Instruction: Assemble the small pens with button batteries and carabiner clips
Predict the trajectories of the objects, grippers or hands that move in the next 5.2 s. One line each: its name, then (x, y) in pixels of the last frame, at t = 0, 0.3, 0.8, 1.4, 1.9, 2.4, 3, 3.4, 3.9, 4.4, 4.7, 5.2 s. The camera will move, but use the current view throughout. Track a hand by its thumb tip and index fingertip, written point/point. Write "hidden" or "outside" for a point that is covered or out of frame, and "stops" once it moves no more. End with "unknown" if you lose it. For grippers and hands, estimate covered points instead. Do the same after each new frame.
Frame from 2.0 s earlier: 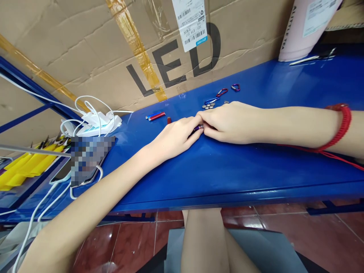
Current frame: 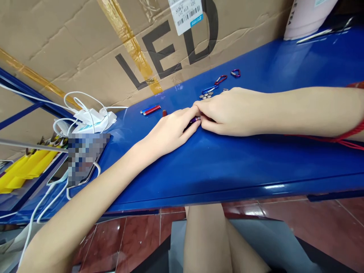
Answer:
left hand: (201, 122)/(202, 119) (201, 122)/(202, 119) (200, 122)/(203, 119) (200, 122)/(203, 119) (202, 121)/(203, 118) (200, 123)/(202, 117) (199, 124)/(198, 122) stops
right hand: (198, 120)/(199, 115) (198, 121)/(199, 116) (200, 121)/(200, 115) (200, 121)/(200, 115) (199, 119)/(200, 114) (200, 120)/(198, 114) (198, 119)/(201, 125) stops

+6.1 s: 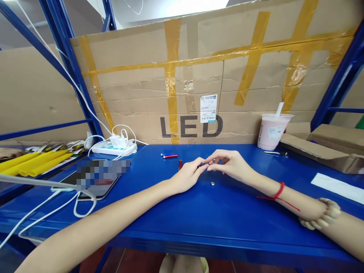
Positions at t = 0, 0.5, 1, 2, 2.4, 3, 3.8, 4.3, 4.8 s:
purple pen barrel: (203, 164) (201, 166) (199, 166) (204, 172) (207, 179) (209, 180) (193, 163) (194, 162) (195, 161)
left hand: (207, 166)/(210, 167) (206, 168)/(207, 168) (197, 169)/(200, 170) (201, 174)/(207, 174) (205, 178)/(211, 181) (208, 181)/(212, 180) (203, 161)/(195, 165) stops
right hand: (207, 167)/(206, 164) (206, 170)/(207, 163) (209, 159)/(211, 156) (219, 161)/(215, 161) (227, 147)/(222, 145) (218, 162)/(217, 163) (205, 166)/(205, 167) (205, 166)/(203, 166) (206, 167)/(200, 161)

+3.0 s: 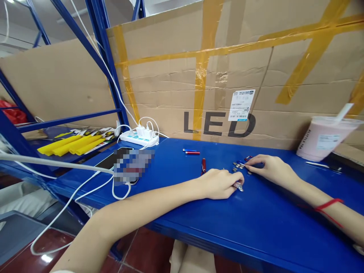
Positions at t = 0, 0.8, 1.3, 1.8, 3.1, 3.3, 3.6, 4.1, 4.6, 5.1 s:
purple pen barrel: (238, 184) (222, 164) (223, 163) (225, 162) (226, 166) (226, 165) (226, 164) (222, 162) (216, 159) (221, 165)
left hand: (237, 185)/(241, 185) (235, 164)/(224, 167) (232, 163)/(227, 169) (233, 163)/(226, 168) (235, 167)/(229, 171) (235, 166)/(228, 171) (234, 165)/(229, 169) (229, 161)/(226, 165) (219, 159)/(219, 159) (229, 163)/(223, 170)
right hand: (247, 166)/(245, 166) (236, 169)/(234, 170) (236, 170)/(233, 169) (236, 170)/(229, 163) (236, 173)/(235, 176) (236, 173)/(237, 178) (237, 170)/(235, 171) (236, 168)/(235, 171) (239, 162)/(236, 165) (243, 167)/(232, 165)

